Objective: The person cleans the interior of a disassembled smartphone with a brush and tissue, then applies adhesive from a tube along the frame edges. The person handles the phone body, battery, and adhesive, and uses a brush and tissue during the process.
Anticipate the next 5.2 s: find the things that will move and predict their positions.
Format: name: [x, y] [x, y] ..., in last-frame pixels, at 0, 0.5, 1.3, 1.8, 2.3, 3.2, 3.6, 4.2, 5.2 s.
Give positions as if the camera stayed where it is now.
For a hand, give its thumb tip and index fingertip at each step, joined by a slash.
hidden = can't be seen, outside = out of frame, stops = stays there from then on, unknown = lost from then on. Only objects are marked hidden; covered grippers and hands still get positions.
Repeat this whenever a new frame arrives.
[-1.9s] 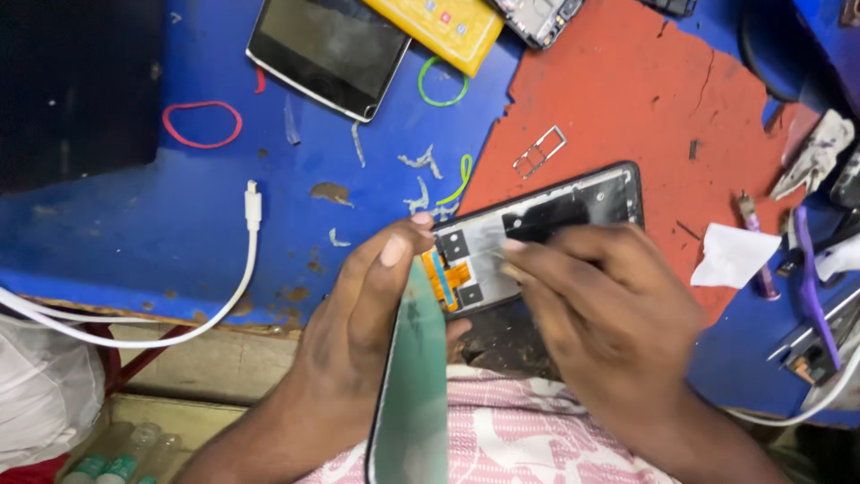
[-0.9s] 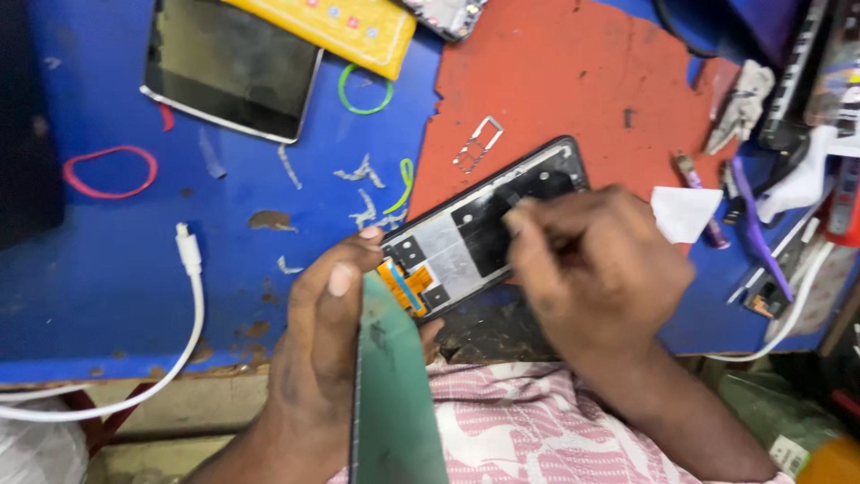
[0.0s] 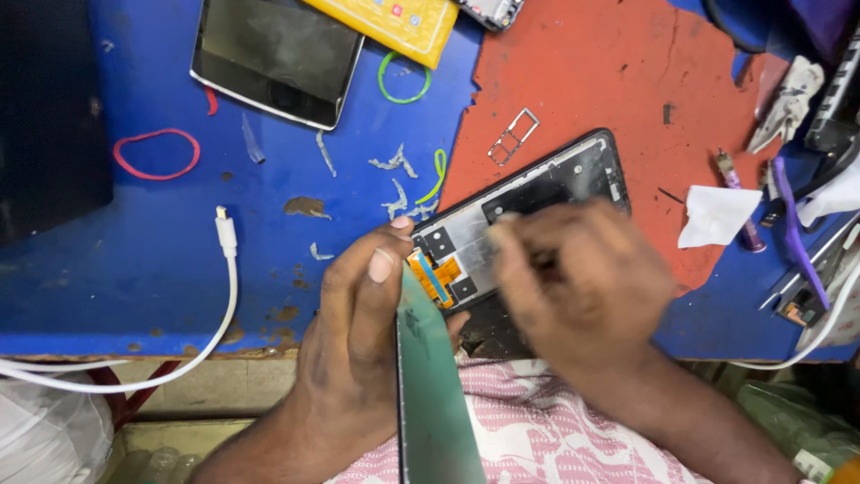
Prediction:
black phone frame: [511, 212] [509, 218] [503, 223] [567, 255] [548, 274] [552, 268] [552, 259] [556, 256] [527, 266]
green-backed phone display: [433, 387] [431, 381] [376, 362] [444, 404] [472, 399] [457, 402] [431, 404] [419, 405] [382, 376]
small metal blade: hidden hidden [633, 279] [661, 293] stops
purple toothbrush: [797, 235] [797, 235] [797, 235] [836, 248] [576, 207] [715, 207] [812, 167] outside outside
long white tissue: [833, 191] [833, 191] [833, 191] [833, 191] [780, 191] [656, 191] [717, 156] [771, 122] outside
left hand: [453, 317]/[381, 241] [459, 313]/[389, 237] [314, 270]/[368, 260] [475, 327]/[448, 247] [474, 323]/[448, 254] [464, 330]/[446, 262] [462, 339]/[436, 254] [460, 321]/[445, 260] [443, 319]/[430, 253]
right hand: [499, 226]/[529, 241] [549, 176]/[578, 197] [669, 282]/[686, 277] [818, 249]/[849, 245] [595, 239]/[587, 227] [727, 223]/[731, 211] [831, 190]/[849, 178] outside outside

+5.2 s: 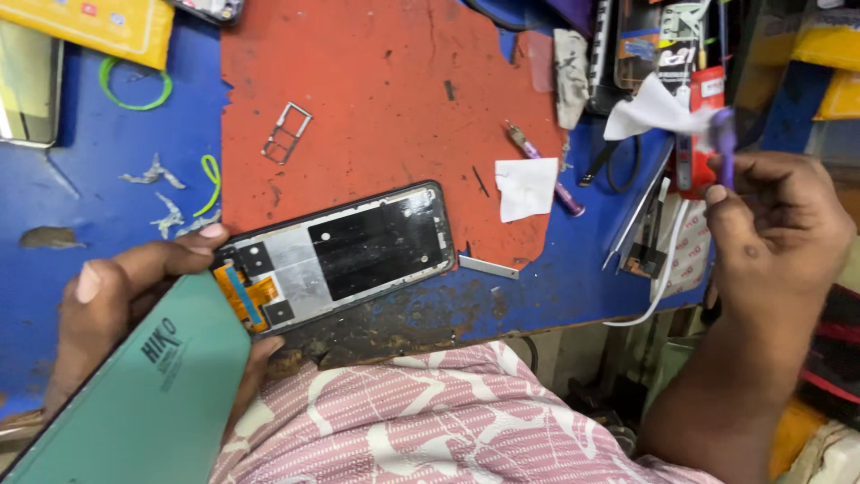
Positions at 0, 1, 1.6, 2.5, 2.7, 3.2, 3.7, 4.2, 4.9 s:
black phone frame: [336, 258] [336, 263] [343, 263] [344, 252] [344, 251] [351, 249] [347, 251] [325, 271] [313, 293]
green-backed phone display: [145, 410] [152, 394] [156, 421] [200, 395] [197, 391] [207, 372] [200, 400] [208, 443] [248, 451]
purple toothbrush: [726, 155] [745, 158] [804, 145] [584, 153] [583, 156] [566, 199] [540, 213] [432, 281] [466, 287]
long white tissue: [658, 113] [692, 141] [684, 118] stops
left hand: [261, 332]/[173, 257] [275, 329]/[114, 266] [276, 322]/[165, 243] [284, 322]/[170, 218] [282, 327]/[159, 241] [225, 312]/[203, 223] [257, 321]/[166, 241] [268, 346]/[144, 265] [276, 353]/[132, 281]
right hand: [715, 186]/[730, 165] [754, 170]/[752, 153] [770, 186]/[793, 139] [489, 180]/[513, 188] [484, 189]/[503, 188] [514, 216]/[545, 217] [471, 244]/[482, 235] [374, 295]/[373, 283] [397, 321]/[398, 314]

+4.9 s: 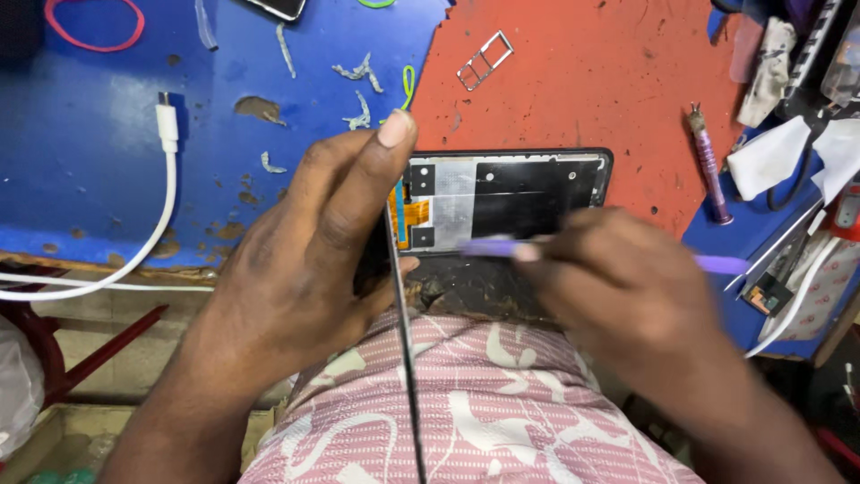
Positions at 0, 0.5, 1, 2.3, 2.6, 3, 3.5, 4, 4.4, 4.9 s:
black phone frame: [500, 202] [504, 199] [506, 198] [512, 191] [509, 184] [463, 203] [467, 216] [515, 178] [504, 189] [500, 188]
green-backed phone display: [404, 336] [374, 319] [347, 317] [361, 288] [355, 259] [331, 234] [335, 253] [376, 258] [357, 282] [357, 281]
purple toothbrush: [598, 257] [744, 260] [709, 287] [727, 254] [684, 254] [706, 285] stops
long white tissue: [836, 155] [836, 155] [836, 155] [836, 155] [836, 155] [836, 155] [790, 322] [627, 278] [571, 232] [574, 229]
left hand: [414, 266]/[398, 122] [408, 255]/[417, 115] [412, 247]/[399, 121] [422, 241]/[406, 122] [407, 246]/[356, 136] [392, 241]/[348, 156] [381, 242]/[328, 220] [419, 249]/[403, 105] [407, 245]/[393, 109] [405, 253]/[400, 106]
right hand: [527, 270]/[534, 261] [667, 284]/[676, 272] [642, 292]/[654, 283] [741, 264]/[762, 269] [700, 253]/[724, 257] outside [786, 260]/[812, 262] [659, 255]/[678, 261] [586, 229]/[608, 209] [587, 222]/[608, 211]

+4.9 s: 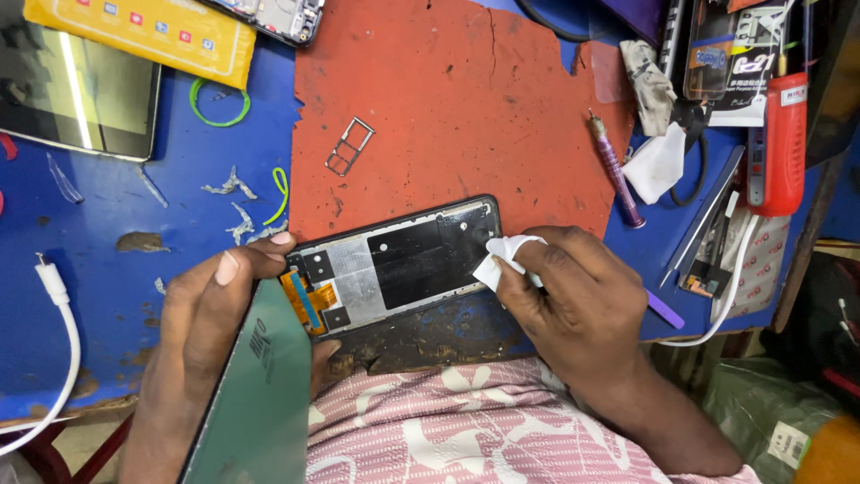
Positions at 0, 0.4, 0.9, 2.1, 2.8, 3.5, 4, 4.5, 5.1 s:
black phone frame: [392, 266] [392, 265] [392, 272] [410, 284] [415, 298] [400, 295] [400, 295] [400, 295] [391, 293]
green-backed phone display: [258, 401] [253, 399] [249, 407] [245, 407] [120, 417] [167, 346] [157, 356] stops
long white tissue: [505, 259] [505, 260] [506, 259] [762, 221] [751, 224] stops
black and white adhesive tube: hidden hidden hidden hidden hidden hidden [752, 230] [486, 341] [418, 295]
left hand: [327, 337]/[245, 244] [328, 335]/[239, 246] [326, 334]/[233, 254] [343, 346]/[262, 283] [304, 391]/[176, 320] [7, 439]/outside [94, 372]/outside [327, 373]/[316, 383] [368, 361]/[364, 334]
right hand: [505, 261]/[518, 250] [504, 261]/[516, 249] [501, 258]/[513, 245] [787, 245]/[798, 231] [789, 91]/[808, 60] unknown

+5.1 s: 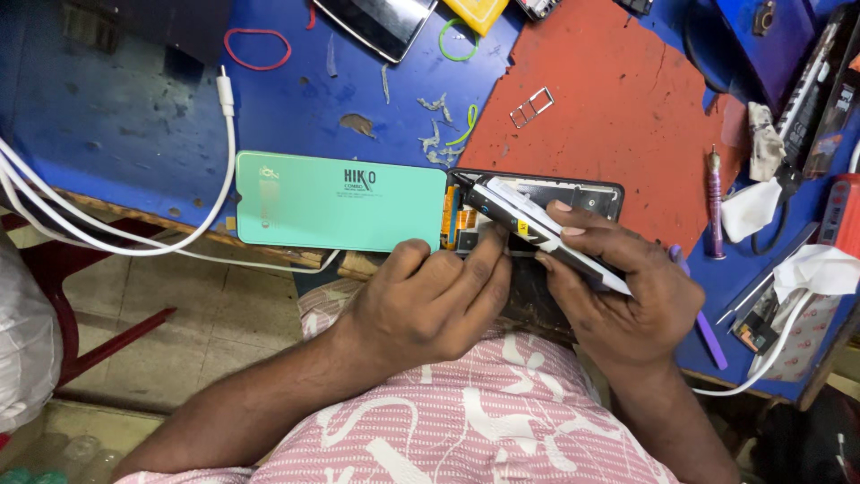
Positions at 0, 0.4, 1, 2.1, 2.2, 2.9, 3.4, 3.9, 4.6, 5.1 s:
black and white adhesive tube: [544, 231] [542, 229] [547, 233] [582, 237] [585, 239] [613, 244] [637, 252] [660, 259] [671, 267] [670, 274]
left hand: [486, 273]/[488, 250] [487, 271]/[490, 250] [489, 266]/[493, 250] [486, 260]/[493, 248] [486, 259]/[494, 247] [482, 256]/[491, 246] [485, 256]/[492, 244] [482, 260]/[487, 252] [475, 260]/[486, 245] [469, 262]/[482, 246]
right hand: [546, 248]/[580, 232] [544, 247]/[577, 232] [550, 245]/[581, 234] [584, 250]/[621, 243] [590, 250]/[624, 244] [622, 256]/[656, 253] [646, 262]/[680, 260] [666, 266]/[700, 266] [671, 276]/[708, 280] [674, 285]/[708, 284]

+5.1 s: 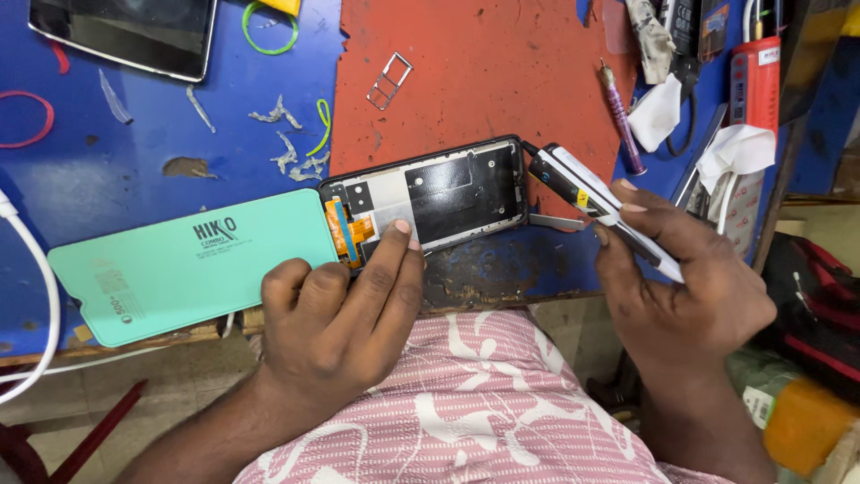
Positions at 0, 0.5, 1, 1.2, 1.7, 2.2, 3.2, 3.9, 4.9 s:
black phone frame: [425, 200] [412, 200] [412, 200] [414, 204] [430, 210] [428, 194] [431, 180] [435, 180] [443, 189]
black and white adhesive tube: [601, 208] [589, 224] [659, 252] [746, 214] [616, 170] [505, 195] [499, 193] [511, 195] [580, 178]
left hand: [393, 266]/[402, 244] [389, 269]/[397, 245] [393, 270]/[396, 249] [398, 272]/[402, 254] [176, 343]/[158, 308] [346, 265]/[380, 176] [359, 241]/[389, 169] [367, 235]/[387, 172] [360, 249]/[390, 175]
right hand: [608, 218]/[638, 209] [592, 248]/[628, 230] [659, 262]/[706, 253] [744, 242]/[801, 208] [617, 196]/[664, 163] [513, 198]/[562, 128] [504, 193]/[552, 126] [521, 192]/[562, 128] [588, 174]/[621, 119]

